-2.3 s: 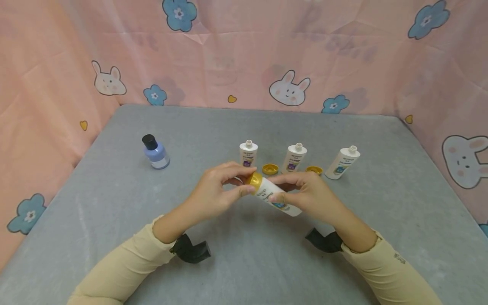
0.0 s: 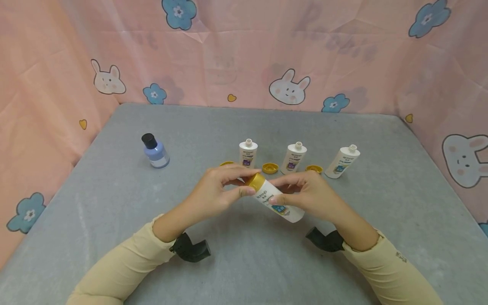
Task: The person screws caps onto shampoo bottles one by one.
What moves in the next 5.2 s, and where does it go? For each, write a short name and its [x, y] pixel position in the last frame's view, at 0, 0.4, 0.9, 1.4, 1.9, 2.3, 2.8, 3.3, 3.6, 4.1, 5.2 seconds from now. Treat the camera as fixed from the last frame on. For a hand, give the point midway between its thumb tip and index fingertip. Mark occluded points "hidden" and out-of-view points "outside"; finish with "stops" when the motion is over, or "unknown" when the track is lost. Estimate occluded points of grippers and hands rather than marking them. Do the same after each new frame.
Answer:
white shampoo bottle with blue label: [280, 202] [280, 203] [278, 208] [273, 198] [267, 195] [262, 191] [229, 160] [209, 149] [204, 150] [202, 150] [200, 146]
gold bottle cap: [256, 181] [257, 183] [258, 185] [256, 175] [255, 172] [254, 170] [222, 138] [204, 130] [200, 131] stops
left hand: [264, 182] [266, 183] [266, 185] [264, 176] [263, 176] [261, 173] [229, 143] [212, 132] [208, 133] [206, 136] [239, 163]
right hand: [274, 194] [275, 195] [275, 199] [272, 188] [270, 185] [269, 183] [270, 179] [270, 178] [270, 180] [270, 179] [260, 155]

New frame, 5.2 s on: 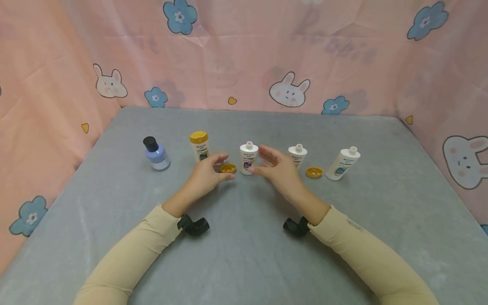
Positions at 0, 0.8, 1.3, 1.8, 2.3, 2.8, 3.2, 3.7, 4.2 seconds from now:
white shampoo bottle with purple label: [249, 158] [248, 159] [254, 165] [270, 170] [269, 178] [268, 181] [266, 185] [266, 188] [266, 190]
gold bottle cap: [228, 169] [228, 169] [227, 160] [235, 159] [238, 161] [241, 163] [240, 165] [245, 171] [246, 177]
left hand: [239, 165] [239, 169] [237, 160] [244, 161] [247, 162] [248, 163] [248, 164] [251, 168] [252, 174]
right hand: [260, 157] [253, 157] [259, 162] [274, 166] [272, 174] [271, 177] [270, 180] [269, 183] [267, 186]

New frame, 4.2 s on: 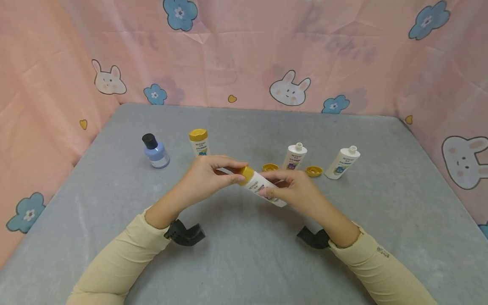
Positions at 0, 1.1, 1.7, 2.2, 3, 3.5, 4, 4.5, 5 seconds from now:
left hand: [252, 173] [249, 163] [251, 171] [252, 173] [252, 177] [251, 169] [252, 176] stops

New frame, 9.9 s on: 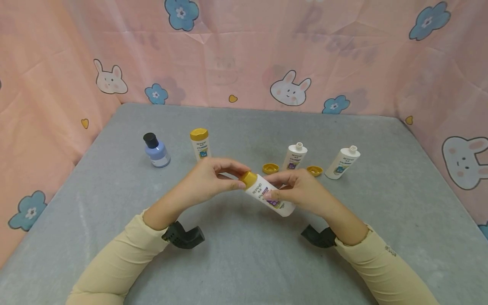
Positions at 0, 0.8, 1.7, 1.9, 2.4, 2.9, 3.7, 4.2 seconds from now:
left hand: [254, 179] [255, 177] [256, 176] [256, 177] [254, 168] [256, 174] stops

